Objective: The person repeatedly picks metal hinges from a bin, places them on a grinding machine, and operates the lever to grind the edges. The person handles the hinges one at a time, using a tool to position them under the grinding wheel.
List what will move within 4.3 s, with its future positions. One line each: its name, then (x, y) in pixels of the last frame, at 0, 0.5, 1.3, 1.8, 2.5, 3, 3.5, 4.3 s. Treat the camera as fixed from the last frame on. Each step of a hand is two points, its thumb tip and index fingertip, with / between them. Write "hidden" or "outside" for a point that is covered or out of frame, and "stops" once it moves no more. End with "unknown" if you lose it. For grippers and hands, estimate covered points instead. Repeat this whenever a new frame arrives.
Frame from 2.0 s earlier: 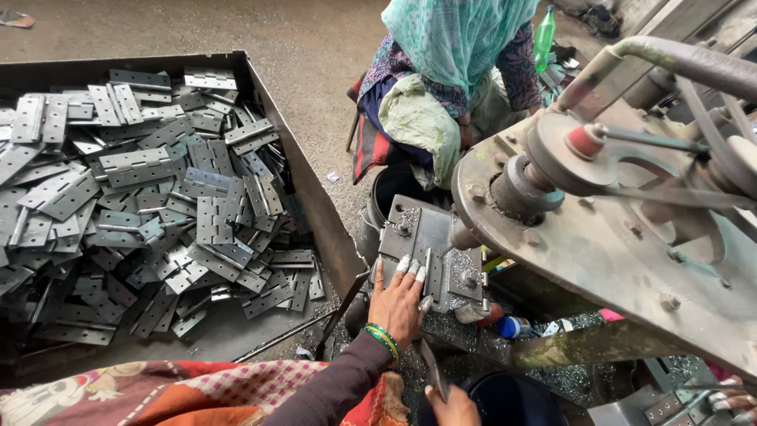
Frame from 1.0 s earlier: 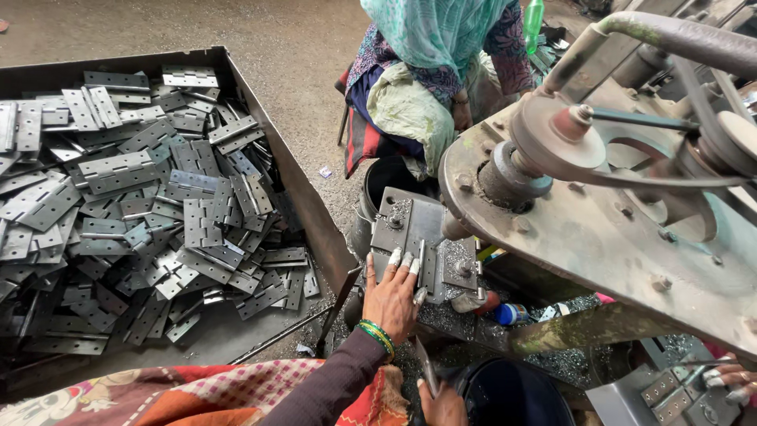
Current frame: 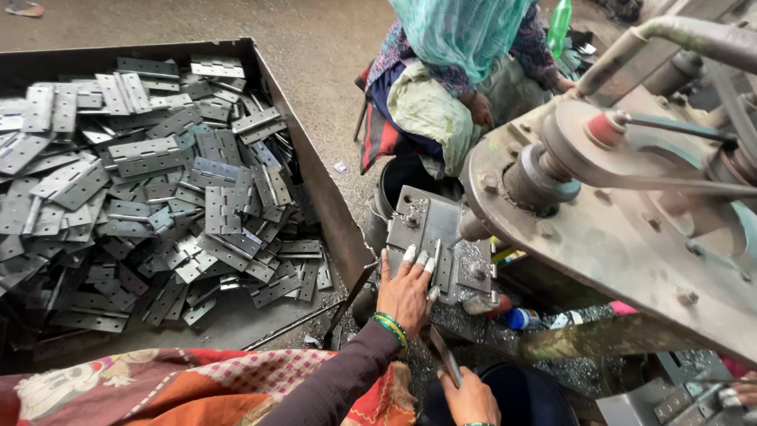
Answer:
steel hinge: (435, 266) (439, 258) (433, 241) (412, 241) (428, 229) (429, 216) (431, 215) (423, 283)
metal machine lever: (445, 357) (438, 363) (441, 355) (425, 342) (432, 353) (426, 358) (424, 358) (437, 350)
left hand: (431, 296)/(428, 261) (432, 288)/(432, 252) (422, 263)/(428, 238) (401, 267)/(405, 253) (415, 252)/(419, 238) (420, 240)/(425, 225) (420, 243)/(426, 218) (409, 308)/(414, 282)
right hand: (427, 371)/(442, 382) (428, 368)/(443, 383) (424, 372)/(437, 379) (419, 360)/(431, 369) (417, 366)/(429, 373) (420, 360)/(437, 371) (417, 361)/(435, 376) (432, 360)/(446, 369)

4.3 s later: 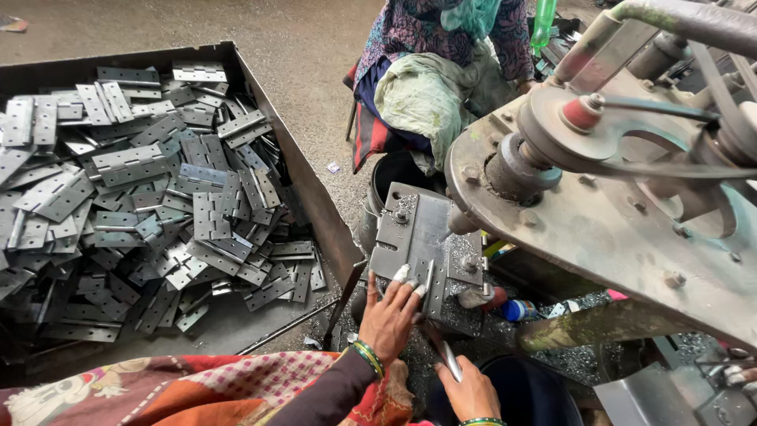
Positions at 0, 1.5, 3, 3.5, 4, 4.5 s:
steel hinge: (428, 288) (429, 257) (429, 259) (428, 260) (428, 252) (430, 248)
metal machine lever: (446, 354) (444, 356) (433, 364) (434, 364) (441, 357) (436, 358)
left hand: (415, 314)/(419, 287) (429, 285)/(421, 254) (424, 291)/(422, 259) (425, 287)/(419, 258) (421, 278)/(420, 260) (419, 275)/(422, 249)
right hand: (441, 364)/(455, 372) (437, 370)/(448, 373) (432, 371)/(444, 379) (426, 372)/(440, 386) (426, 375)/(441, 380) (429, 375)/(438, 379)

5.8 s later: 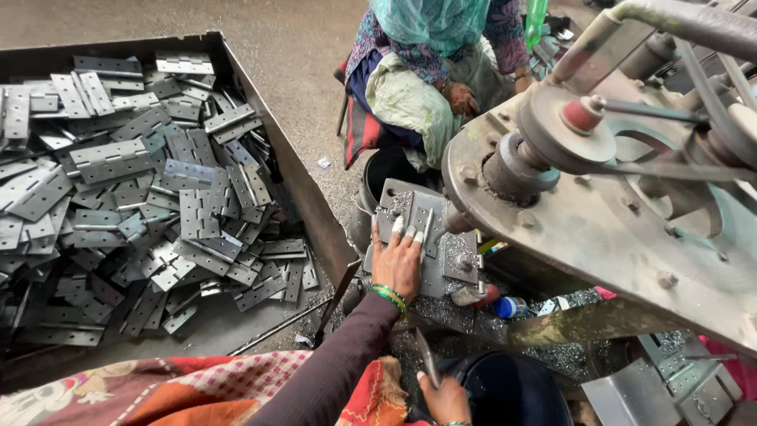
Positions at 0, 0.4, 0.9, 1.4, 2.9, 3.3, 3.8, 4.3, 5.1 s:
steel hinge: (426, 231) (427, 225) (427, 221) (430, 216) (427, 215) (425, 222) (426, 221) stops
right hand: (418, 370)/(431, 382) (431, 371)/(443, 388) (433, 365)/(447, 373) (421, 371)/(437, 378) (417, 366)/(433, 381) (431, 368)/(442, 375) (424, 368)/(436, 372) (426, 369)/(438, 376) (411, 357)/(431, 365)

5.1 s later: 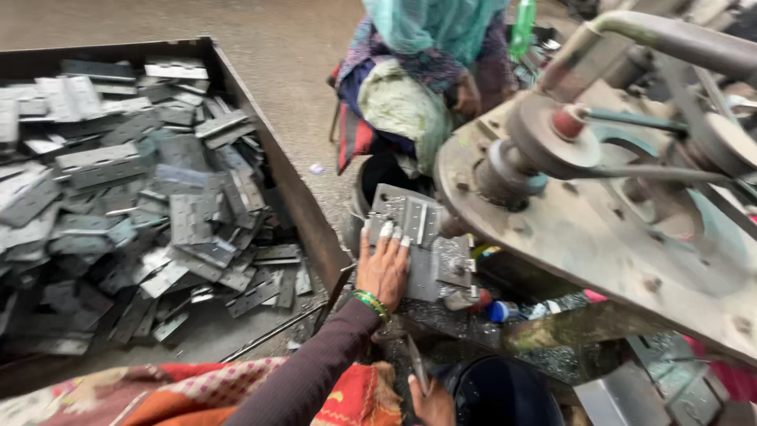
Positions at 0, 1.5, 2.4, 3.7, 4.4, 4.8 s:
left hand: (401, 262)/(403, 233) (270, 293)/(268, 267) (228, 320)/(224, 294) (252, 311)/(250, 294) (244, 311)/(245, 296) (243, 312)/(245, 298)
right hand: (403, 363)/(422, 370) (420, 372)/(431, 373) stops

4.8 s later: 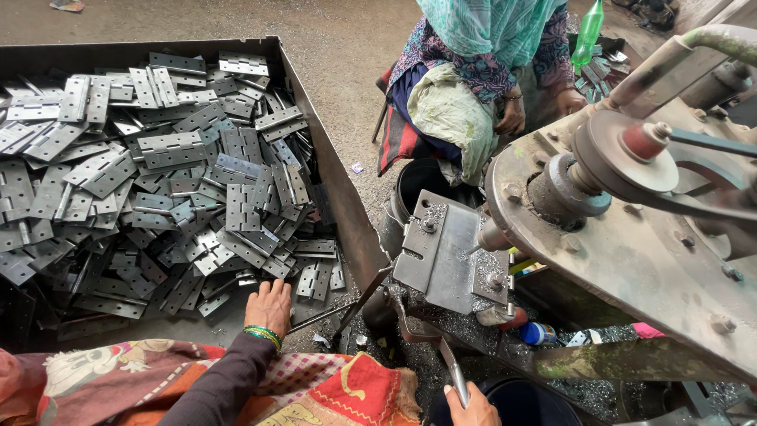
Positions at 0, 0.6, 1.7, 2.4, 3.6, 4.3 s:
left hand: (282, 306)/(285, 292) (281, 304)/(285, 288) (290, 304)/(286, 292) (278, 244)/(275, 214) (271, 231)/(263, 207) (277, 299)/(277, 275)

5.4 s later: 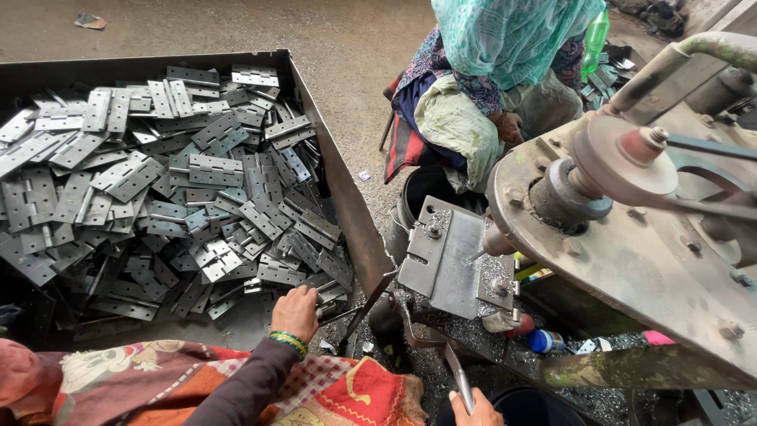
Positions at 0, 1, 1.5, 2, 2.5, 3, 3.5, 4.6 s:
steel hinge: (325, 304) (450, 296) (456, 277) stops
left hand: (311, 307)/(314, 297) (440, 307)/(438, 284) (453, 303)/(451, 264) (452, 310)/(449, 270) (454, 304)/(452, 267) stops
right hand: (451, 392)/(462, 402) (449, 391)/(460, 398) (445, 390)/(456, 393) (439, 388)/(449, 389) (445, 382)/(460, 391) (439, 384)/(450, 400) (444, 386)/(454, 391) (442, 379)/(459, 385)

